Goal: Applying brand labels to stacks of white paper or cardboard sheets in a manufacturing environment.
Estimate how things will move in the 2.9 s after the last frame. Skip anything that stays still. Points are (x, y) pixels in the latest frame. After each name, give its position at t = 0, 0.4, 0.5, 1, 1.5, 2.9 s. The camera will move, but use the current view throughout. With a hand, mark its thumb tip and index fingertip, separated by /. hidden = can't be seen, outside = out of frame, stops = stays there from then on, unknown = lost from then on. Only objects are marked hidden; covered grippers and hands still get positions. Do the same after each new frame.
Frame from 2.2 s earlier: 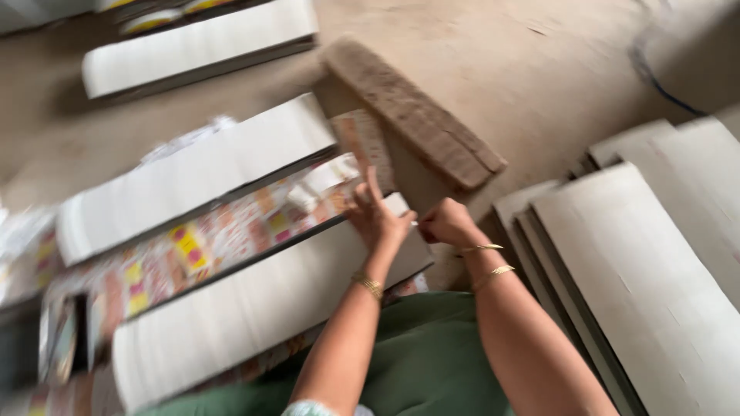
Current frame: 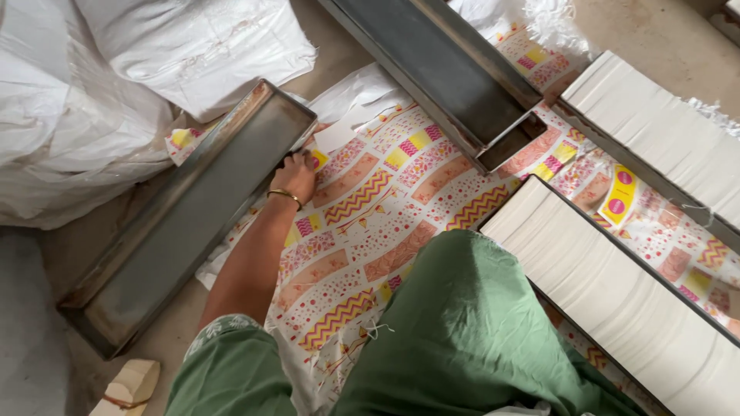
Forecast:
yellow and pink label with white back: (316, 158) (393, 221) (483, 287) (469, 331) (479, 319) (574, 414)
yellow and pink label with white back: (619, 194) (619, 194) (619, 194) (619, 194) (619, 194) (601, 223)
left hand: (307, 170)/(303, 153) (382, 226)/(379, 216) (459, 282)/(460, 268) (336, 149)/(329, 132) (327, 156)/(321, 146) (600, 211)/(615, 218)

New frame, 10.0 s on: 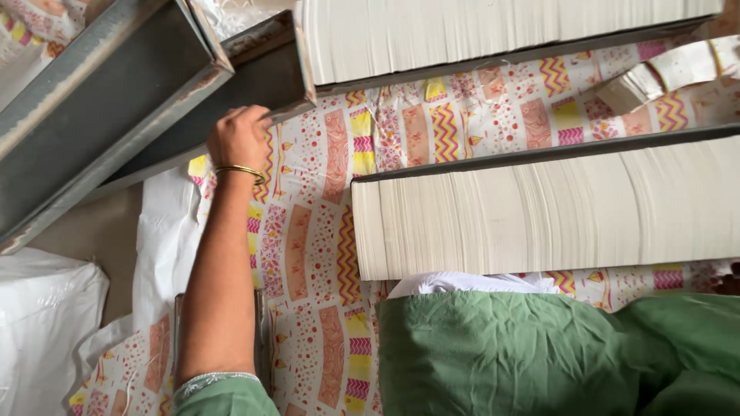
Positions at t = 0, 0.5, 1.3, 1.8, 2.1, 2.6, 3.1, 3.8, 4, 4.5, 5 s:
metal tray filled with white paper blanks: (555, 210) (590, 242) (724, 372) (724, 372) (724, 372) (531, 242) (460, 241) (446, 249) stops
yellow and pink label with white back: hidden hidden hidden hidden outside outside (716, 244) outside outside outside outside
left hand: (261, 118)/(264, 116) (434, 218)/(418, 182) (711, 333)/(718, 308) (708, 394)/(673, 372) (525, 265)/(520, 235) (335, 242)/(324, 245) (275, 242)/(267, 234) (549, 350)/(545, 345) (591, 300)/(605, 299) outside outside

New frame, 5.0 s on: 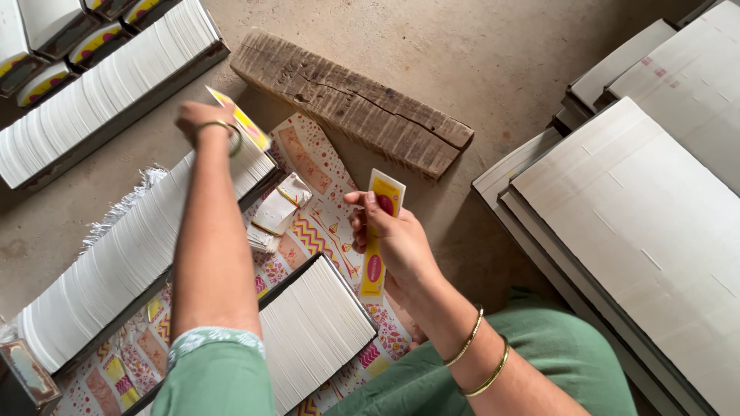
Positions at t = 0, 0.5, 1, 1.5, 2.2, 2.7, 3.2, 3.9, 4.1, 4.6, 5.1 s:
yellow and pink label with white back: (379, 235) (319, 307) outside outside outside outside (337, 304) (338, 305) (337, 306) (338, 303) (358, 294)
yellow and pink label with white back: (239, 118) (223, 334) hidden hidden hidden hidden hidden hidden hidden hidden hidden
left hand: (229, 104)/(210, 112) (196, 351)/(196, 325) outside outside outside outside (298, 286)/(247, 265) (336, 292)/(262, 271) (336, 289)/(262, 271) (336, 289)/(267, 270) (336, 292)/(271, 264)
right hand: (368, 193)/(346, 204) (332, 242)/(286, 265) outside outside outside outside (330, 283)/(334, 278) (333, 289)/(338, 283) (326, 289)/(334, 285) (330, 287)/(330, 284) (346, 276)/(356, 270)

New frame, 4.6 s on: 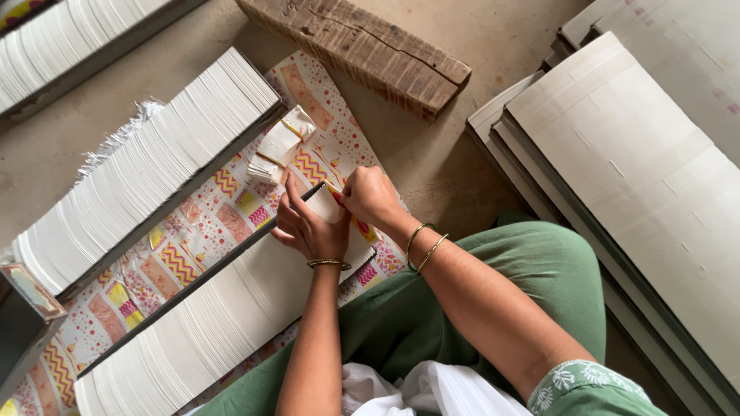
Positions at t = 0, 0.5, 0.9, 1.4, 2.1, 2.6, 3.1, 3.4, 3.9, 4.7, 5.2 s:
yellow and pink label with white back: (353, 214) (374, 201) (360, 202) (356, 202) (352, 197) (358, 199) (358, 203) (357, 205) (359, 211) (360, 208) (358, 205)
left hand: (352, 198)/(286, 177) (351, 203)/(289, 172) (365, 191)/(294, 172) (364, 191)/(294, 170) (357, 199)/(295, 165) (356, 204)/(288, 174) (354, 205)/(285, 177) (352, 204)/(283, 177) (360, 193)/(286, 178) (349, 201)/(282, 178) (351, 200)/(283, 176)
right hand: (345, 198)/(345, 196) (362, 183)/(371, 179) (361, 185)/(362, 181) (353, 189)/(359, 188) (368, 204)/(375, 196) (379, 216)/(384, 211) (386, 225)/(387, 221) (370, 217)/(377, 214) (352, 191)/(352, 185) (375, 221)/(378, 215) (377, 217)/(375, 218)

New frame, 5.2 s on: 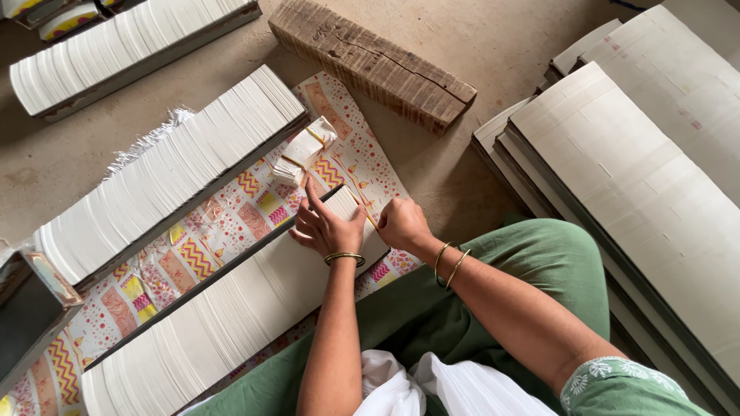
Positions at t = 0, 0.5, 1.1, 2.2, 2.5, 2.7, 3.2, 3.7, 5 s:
metal tray filled with white paper blanks: (235, 306) (235, 306) (235, 306) (235, 306) (235, 306) (235, 306) (235, 306) (235, 306) (279, 280)
rubber-banded bundle of white paper: (304, 149) (304, 149) (304, 149) (310, 139) (287, 106) (361, 183) (395, 236) (254, 191) (205, 239)
left hand: (362, 209)/(305, 181) (362, 208)/(307, 180) (368, 226)/(320, 199) (323, 157)/(299, 121) (300, 118)/(259, 83) (360, 191)/(349, 171) (391, 255)/(398, 224) (264, 210)/(252, 180) outside
right hand: (386, 228)/(383, 228) (386, 233)/(389, 237) (383, 225)/(387, 226) (369, 211)/(371, 211) (400, 125)/(389, 131) (417, 106)/(405, 112) (436, 108)/(423, 112) (383, 170)/(381, 170) (387, 181)/(387, 181)

